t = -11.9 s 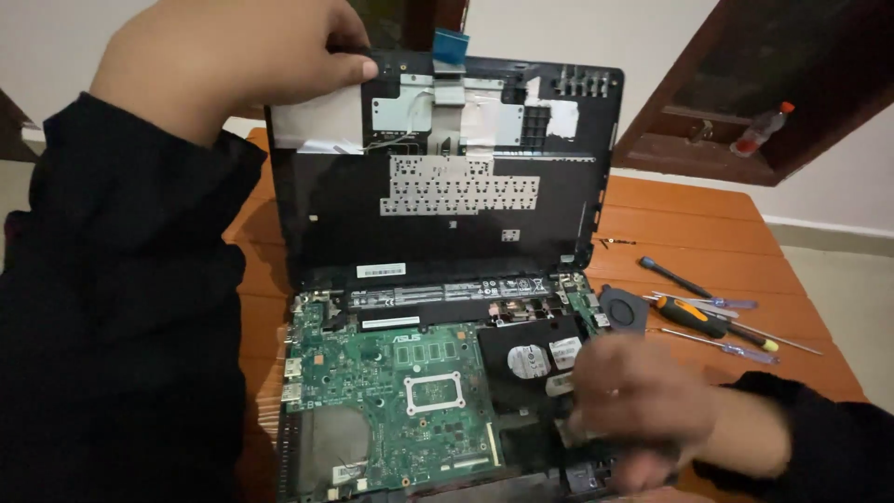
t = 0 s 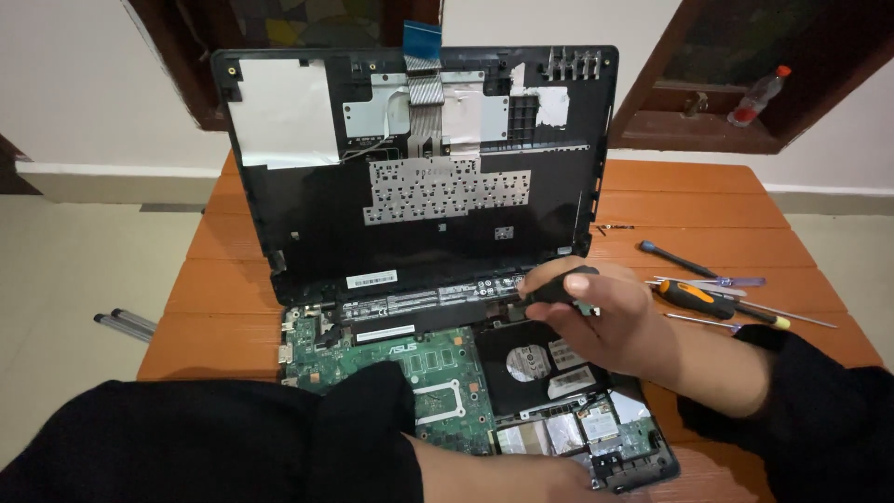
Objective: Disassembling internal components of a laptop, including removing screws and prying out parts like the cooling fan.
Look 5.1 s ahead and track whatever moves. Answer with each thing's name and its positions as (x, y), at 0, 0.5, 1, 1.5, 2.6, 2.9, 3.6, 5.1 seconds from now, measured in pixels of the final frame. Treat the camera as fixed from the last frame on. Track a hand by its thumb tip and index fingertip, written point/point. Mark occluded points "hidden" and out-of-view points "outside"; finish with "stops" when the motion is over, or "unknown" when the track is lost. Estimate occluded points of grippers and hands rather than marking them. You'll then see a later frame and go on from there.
black-handled screwdriver: (556, 291) (537, 282) (532, 315) (564, 291) (532, 324) (554, 318) (546, 305) (543, 303)
right hand: (537, 309)/(565, 280) (516, 296)/(541, 253) (525, 326)/(504, 308) (538, 316)/(586, 265) (525, 332)/(505, 311) (547, 334)/(516, 306) (529, 323)/(548, 293) (528, 319)/(552, 285)

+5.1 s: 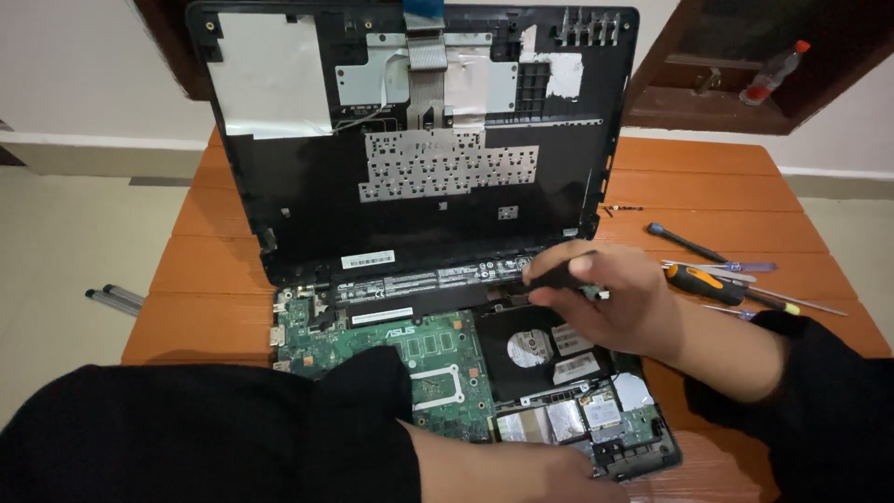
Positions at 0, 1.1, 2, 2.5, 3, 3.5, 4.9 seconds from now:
black-handled screwdriver: (556, 278) (598, 285) (631, 292) (636, 283) (629, 279) (633, 276) (686, 301)
left hand: outside outside (605, 418)/(595, 411) (547, 404)/(570, 399) (549, 411)/(575, 402) (555, 411)/(578, 398) (540, 407)/(562, 402)
right hand: (539, 295)/(568, 259) (618, 313)/(577, 256) (596, 319)/(655, 275) (610, 303)/(658, 257) (655, 288)/(628, 243) (626, 296)/(658, 249) (717, 305)/(713, 241)

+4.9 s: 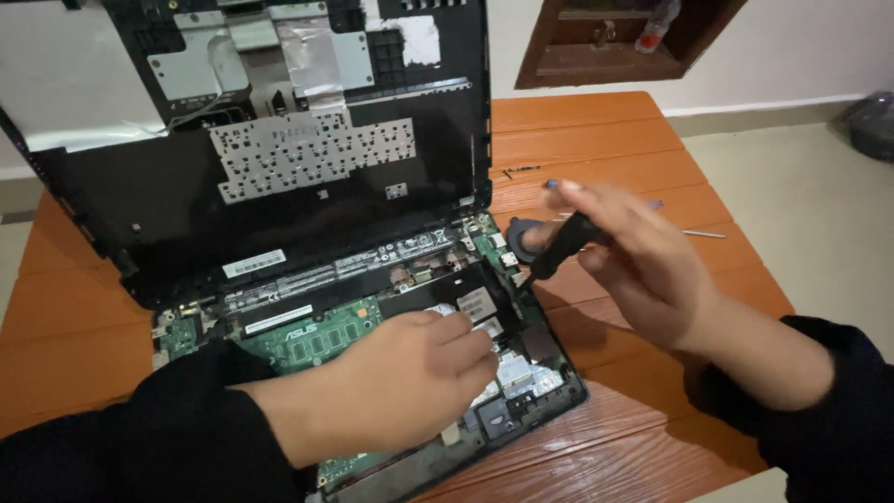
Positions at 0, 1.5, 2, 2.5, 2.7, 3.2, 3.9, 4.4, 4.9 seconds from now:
left hand: (454, 377)/(475, 368) (562, 227)/(569, 219) (562, 221)/(572, 218) (577, 238)/(568, 249) (529, 214)/(540, 219) (580, 244)/(617, 228) (575, 230)/(586, 223) (584, 229)/(603, 219) (591, 235)/(603, 241)
right hand: (586, 250)/(567, 191) (554, 261)/(524, 235) (540, 270)/(542, 251) (549, 282)/(540, 266) (549, 258)/(526, 237) (524, 281)/(524, 227) (523, 281)/(528, 249) (532, 283)/(574, 275) (532, 286)/(540, 275)

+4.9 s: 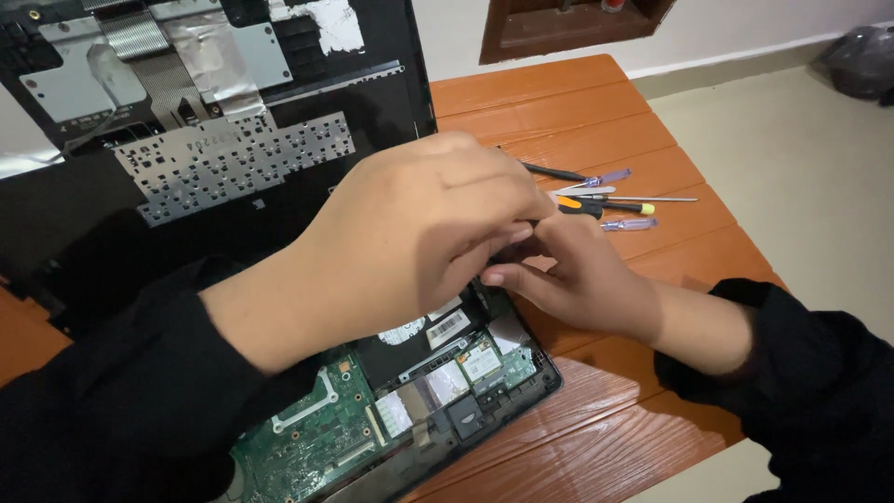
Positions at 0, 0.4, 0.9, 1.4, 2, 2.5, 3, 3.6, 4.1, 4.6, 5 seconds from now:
black-handled screwdriver: (506, 251) (507, 253) (505, 257) (509, 249) (515, 238) (500, 244) (522, 230) (546, 215) (567, 267) (548, 298) (547, 311)
left hand: (527, 221)/(542, 226) (529, 221)/(540, 225) (528, 223)/(518, 234) (527, 220)/(510, 243) (541, 259)/(518, 224) (471, 228)/(524, 222) (534, 247)/(628, 204) (396, 412)/(437, 394) (369, 422)/(405, 434) (367, 426)/(412, 431) (366, 424)/(411, 429)
right hand: (492, 275)/(503, 261) (490, 276)/(500, 262) (494, 279)/(498, 252) (479, 275)/(487, 266) (486, 264)/(501, 258) (497, 261)/(493, 238) (493, 275)/(504, 260) (508, 234)/(522, 231) (530, 292)/(536, 278) (513, 326)/(518, 307) (511, 352)/(516, 331)

